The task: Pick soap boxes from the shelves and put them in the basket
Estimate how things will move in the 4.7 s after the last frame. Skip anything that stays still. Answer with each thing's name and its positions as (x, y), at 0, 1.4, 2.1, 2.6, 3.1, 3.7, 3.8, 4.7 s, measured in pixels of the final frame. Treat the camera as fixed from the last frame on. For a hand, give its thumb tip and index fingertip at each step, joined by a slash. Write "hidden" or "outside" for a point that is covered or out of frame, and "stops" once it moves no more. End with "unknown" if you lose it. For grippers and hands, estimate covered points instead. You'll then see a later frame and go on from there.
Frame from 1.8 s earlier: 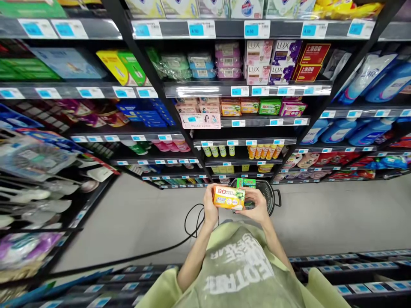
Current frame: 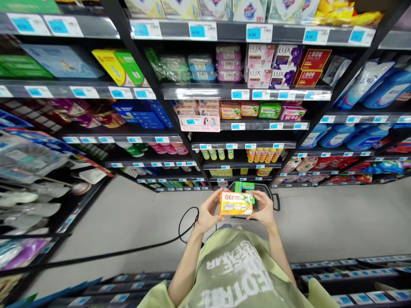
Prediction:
orange soap bar pack: (236, 204) (239, 202) (239, 202) (248, 207) (258, 202) (260, 199) (254, 198) (234, 196)
left hand: (224, 221)/(222, 189) (227, 217)/(225, 188) (227, 215)/(224, 188) (256, 226)/(256, 194) (245, 211)/(243, 193) (246, 210)/(245, 195) (242, 205)/(243, 192) (223, 195)/(242, 194)
right hand: (245, 221)/(251, 193) (246, 218)/(254, 190) (246, 216)/(253, 190) (237, 217)/(241, 201) (249, 212)/(257, 193) (249, 209)/(254, 188) (243, 206)/(252, 186) (233, 207)/(236, 186)

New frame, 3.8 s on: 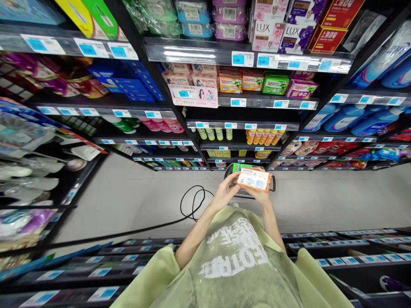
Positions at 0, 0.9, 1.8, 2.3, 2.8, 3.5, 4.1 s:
orange soap bar pack: (253, 179) (232, 176) (253, 115) (254, 86) (251, 86) (251, 86) (249, 83)
left hand: (240, 186)/(242, 173) (221, 175)/(240, 175) (233, 180)/(241, 181) (227, 180)/(230, 182) unknown
right hand: (241, 186)/(251, 168) (231, 187)/(235, 167) (256, 123)/(253, 107) (259, 95)/(258, 80) (256, 89)/(251, 80) (258, 85)/(251, 82) (251, 88)/(247, 80)

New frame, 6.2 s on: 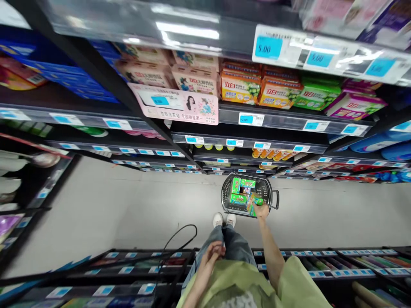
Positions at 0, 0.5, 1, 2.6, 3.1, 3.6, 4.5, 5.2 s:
green and blue soap multipack: (249, 213) (237, 267) (244, 298) outside outside outside outside outside
left hand: (220, 247)/(222, 245) (235, 256)/(233, 228) (228, 259)/(231, 224) (221, 294)/(221, 233) (221, 293)/(220, 233) outside/(208, 242) outside/(225, 251) (245, 289)/(241, 244)

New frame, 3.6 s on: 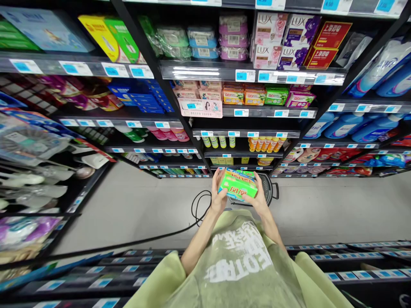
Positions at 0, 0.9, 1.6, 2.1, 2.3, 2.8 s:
green and blue soap multipack: (238, 186) (240, 183) (248, 187) (246, 183) stops
left hand: (226, 188)/(220, 169) (230, 191)/(229, 174) (240, 183)/(238, 171) (237, 176)/(236, 176) (237, 176)/(235, 174) (240, 183)/(234, 176)
right hand: (242, 196)/(253, 172) (232, 203)/(262, 181) (255, 181)/(248, 178) (254, 184)/(253, 175) stops

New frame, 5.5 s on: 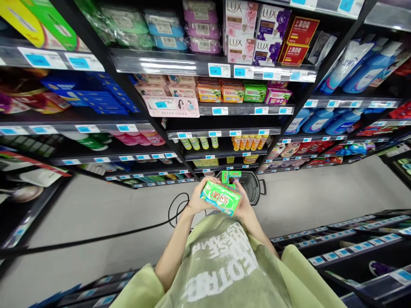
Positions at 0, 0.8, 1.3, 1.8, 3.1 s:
green and blue soap multipack: (221, 198) (218, 184) (214, 191) (220, 189) (270, 156)
left hand: (222, 209)/(216, 185) (215, 200)/(211, 168) (214, 189)/(210, 179) (216, 174)/(216, 177) (269, 161)/(263, 150)
right hand: (235, 181)/(229, 178) (224, 195)/(236, 171) (228, 184)/(212, 192) (233, 185)/(222, 189) (267, 164)/(279, 150)

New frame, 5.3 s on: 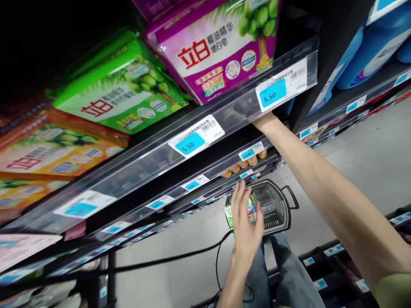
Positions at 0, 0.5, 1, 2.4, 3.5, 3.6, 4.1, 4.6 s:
green and blue soap multipack: (243, 204) (243, 204) (243, 204) (254, 270) outside outside outside outside
left hand: (258, 206)/(254, 188) (277, 291)/(279, 267) (262, 288)/(261, 268) (244, 301)/(236, 267) unknown

